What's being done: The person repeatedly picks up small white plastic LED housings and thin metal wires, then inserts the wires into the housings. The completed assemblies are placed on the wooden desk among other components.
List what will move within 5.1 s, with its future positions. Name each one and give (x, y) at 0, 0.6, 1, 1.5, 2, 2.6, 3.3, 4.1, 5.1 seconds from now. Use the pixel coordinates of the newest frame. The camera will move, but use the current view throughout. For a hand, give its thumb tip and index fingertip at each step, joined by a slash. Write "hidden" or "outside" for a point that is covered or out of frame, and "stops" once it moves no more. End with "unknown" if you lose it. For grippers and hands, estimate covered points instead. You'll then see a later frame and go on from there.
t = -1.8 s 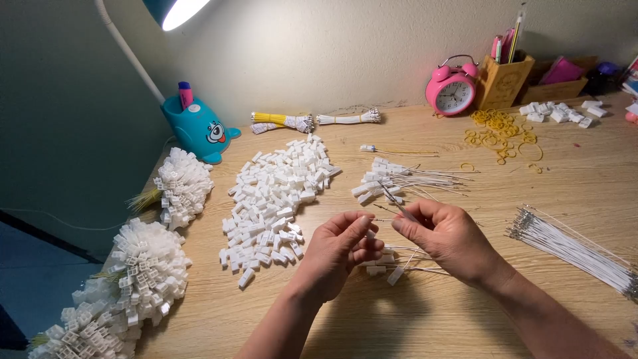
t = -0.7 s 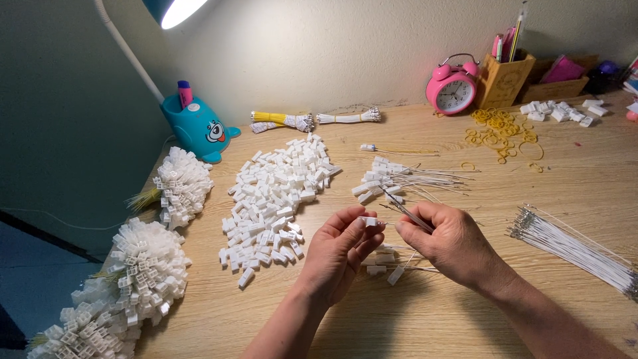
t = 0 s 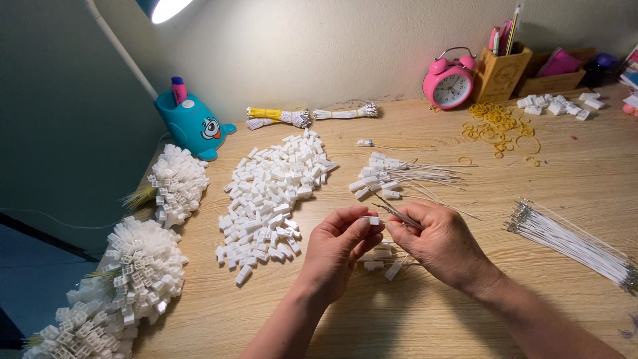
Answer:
small bunch of thin white wires: (399, 214) (399, 206) (425, 177) (408, 195) (398, 208) (403, 209) (399, 215) (399, 218) (415, 183)
white plastic housing: hidden hidden hidden hidden hidden hidden (360, 217) (375, 224) hidden
left hand: (367, 221)/(368, 214) (370, 224)/(368, 213) (321, 231)/(327, 215) (281, 237)/(290, 235) (367, 215)/(372, 208) (366, 216)/(369, 221) (351, 211)/(353, 212) (368, 223)/(364, 219) (319, 239)/(310, 227)
right hand: (390, 222)/(417, 239) (398, 214)/(398, 232) (424, 188)/(418, 197) (406, 204)/(403, 213) (392, 220)/(399, 234) (390, 220)/(399, 232) (391, 222)/(410, 240) (389, 226)/(406, 244) (417, 194)/(414, 208)

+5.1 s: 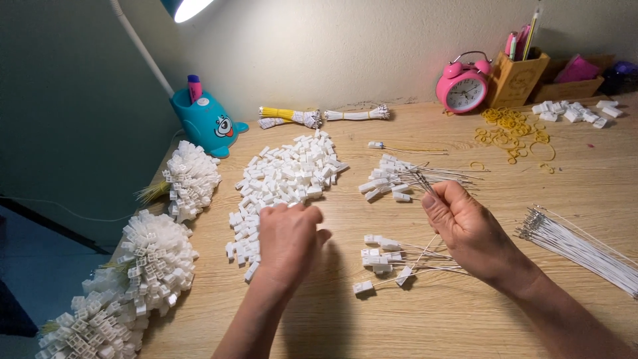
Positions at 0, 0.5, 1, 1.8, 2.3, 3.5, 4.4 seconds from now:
small bunch of thin white wires: (427, 186) (402, 209) (395, 219) (416, 216) (420, 214) (412, 220) (399, 227)
white plastic housing: hidden hidden hidden (366, 220) (368, 217) (385, 228) hidden
left hand: (327, 239)/(319, 226) (316, 234)/(320, 218) (368, 215)/(372, 216) (363, 218)/(367, 202) (362, 216)/(366, 207) (376, 222)/(378, 227) (324, 227)/(330, 215)
right hand: (428, 197)/(424, 211) (405, 222)/(409, 232) (400, 228)/(404, 242) (402, 227)/(405, 237) (402, 228)/(407, 235) (402, 232)/(403, 236) (401, 236)/(396, 241)

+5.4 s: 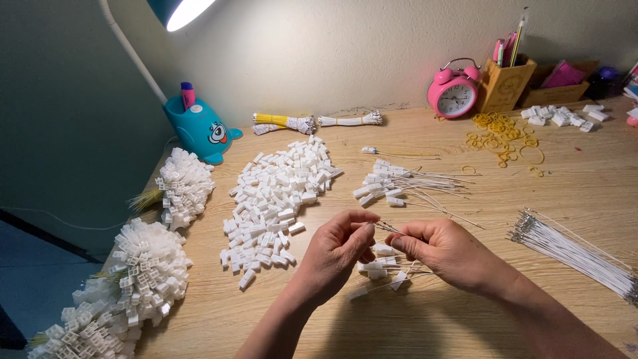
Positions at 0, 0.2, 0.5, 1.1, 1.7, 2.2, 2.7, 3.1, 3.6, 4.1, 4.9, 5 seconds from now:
small bunch of thin white wires: (392, 229) (393, 232) (396, 219) (401, 215) (410, 219) (411, 219) (406, 226) (398, 232) (385, 242) (398, 212) (396, 222) (396, 224)
left hand: (371, 228)/(378, 223) (374, 227)/(379, 234) (371, 224)/(378, 231) (365, 231)/(373, 214) (360, 222)/(371, 217) (356, 219)/(373, 225) (359, 221)/(377, 229) (360, 220)/(377, 230) (359, 223)/(364, 215) (307, 218)/(312, 215) (373, 217)/(378, 206) (376, 221)/(380, 215)
right hand: (390, 240)/(389, 257) (388, 241)/(401, 263) (394, 228)/(391, 241) (400, 224)/(397, 225) (402, 228)/(410, 245) (401, 233)/(408, 244) (398, 236)/(398, 240) (387, 239)/(389, 239) (388, 241)/(380, 241) (403, 220)/(393, 230) (393, 232)/(394, 238) (389, 234)/(388, 239)

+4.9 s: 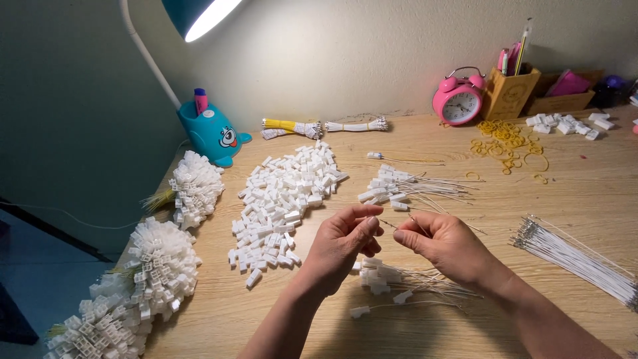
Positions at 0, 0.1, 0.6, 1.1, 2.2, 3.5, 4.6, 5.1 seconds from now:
small bunch of thin white wires: (399, 225) (399, 227) (408, 221) (411, 223) (413, 226) (388, 240) (391, 218) (392, 222)
white plastic housing: hidden hidden (373, 226) (371, 220) (380, 226) (377, 249) stops
left hand: (376, 220)/(382, 209) (379, 224)/(384, 218) (368, 223)/(372, 215) (367, 222)/(370, 206) (372, 226)/(374, 219) (315, 208)/(320, 200) (358, 214)/(367, 205) (362, 221)/(371, 213)
right hand: (395, 235)/(396, 242) (391, 238)/(390, 242) (401, 227)/(402, 237) (401, 231)/(404, 241) (408, 228)/(408, 231) (389, 242)/(382, 242) (404, 227)/(399, 228) (405, 224)/(403, 223)

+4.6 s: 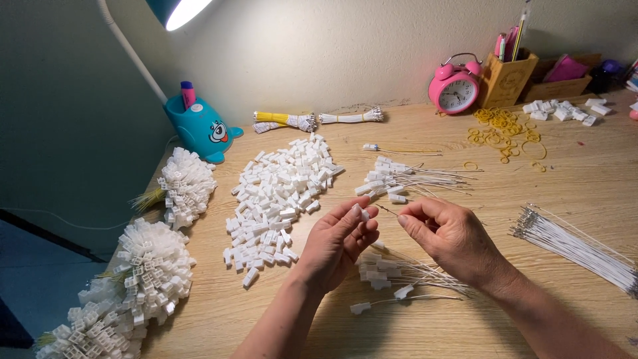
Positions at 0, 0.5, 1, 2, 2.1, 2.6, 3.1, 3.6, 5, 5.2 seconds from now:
small bunch of thin white wires: (391, 211) (392, 216) (395, 222) (395, 228) (394, 228) (392, 234) hidden hidden hidden hidden
white plastic housing: (361, 212) (364, 217) (372, 222) (381, 228) (382, 229) (385, 233) (350, 260) (350, 260) hidden hidden
pile of wired white housings: (384, 273) (384, 273) (384, 273) (384, 273) (384, 273) (384, 273) (384, 273) (384, 273) (409, 288) (400, 301)
left hand: (357, 208)/(366, 199) (361, 215)/(370, 207) (366, 221)/(378, 211) (378, 222)/(383, 214) (379, 223)/(383, 215) (382, 228)/(385, 220) (311, 213)/(314, 204) (323, 211)/(326, 211) (400, 261)/(402, 256) (405, 267)/(408, 263)
right hand: (404, 220)/(399, 222) (405, 217)/(404, 217) (407, 221)/(408, 223) (401, 226)/(405, 229) (400, 227)/(402, 231) (394, 231)/(394, 233) (395, 248)/(394, 255) (484, 195)/(481, 192) (570, 217)/(572, 211) (572, 218)/(566, 206)

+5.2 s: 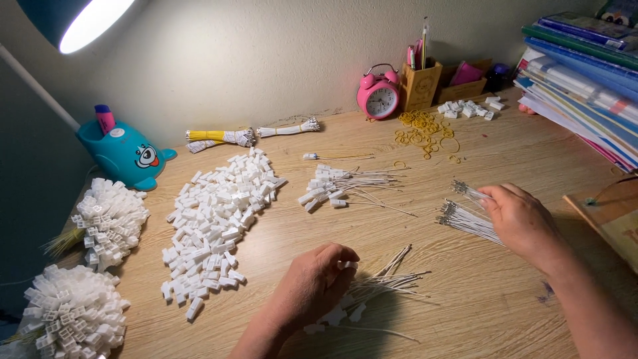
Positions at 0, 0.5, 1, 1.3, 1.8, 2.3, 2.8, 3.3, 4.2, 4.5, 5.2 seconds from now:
thick bunch of metal-tipped white wires: (473, 193) (472, 199) (491, 184) (504, 177) (606, 122) (381, 174) (329, 196) (341, 197) (348, 198) (345, 205) (342, 210)
white plastic housing: (350, 264) (350, 258) hidden hidden hidden (289, 202) (284, 216) (291, 224) (299, 218) (300, 217) (307, 219)
pile of wired white housings: (349, 302) (335, 305) stops
left hand: (350, 267)/(352, 264) (351, 261)/(353, 257) (471, 272)/(472, 268) (507, 233)/(494, 232) (510, 235)/(516, 239) (285, 202)/(298, 191) (300, 209)/(303, 201) (306, 213)/(311, 216) (297, 218)/(303, 208) (297, 216)/(300, 210) (302, 220)/(302, 215)
right hand: (486, 200)/(481, 190) (469, 213)/(480, 197) (483, 191)/(491, 208) (494, 187)/(490, 200) (596, 123)/(577, 167) (371, 176)/(358, 184) (320, 212)/(340, 222) (331, 212)/(341, 220) (334, 217)/(338, 222) (335, 220)/(339, 225) (336, 222)/(342, 227)

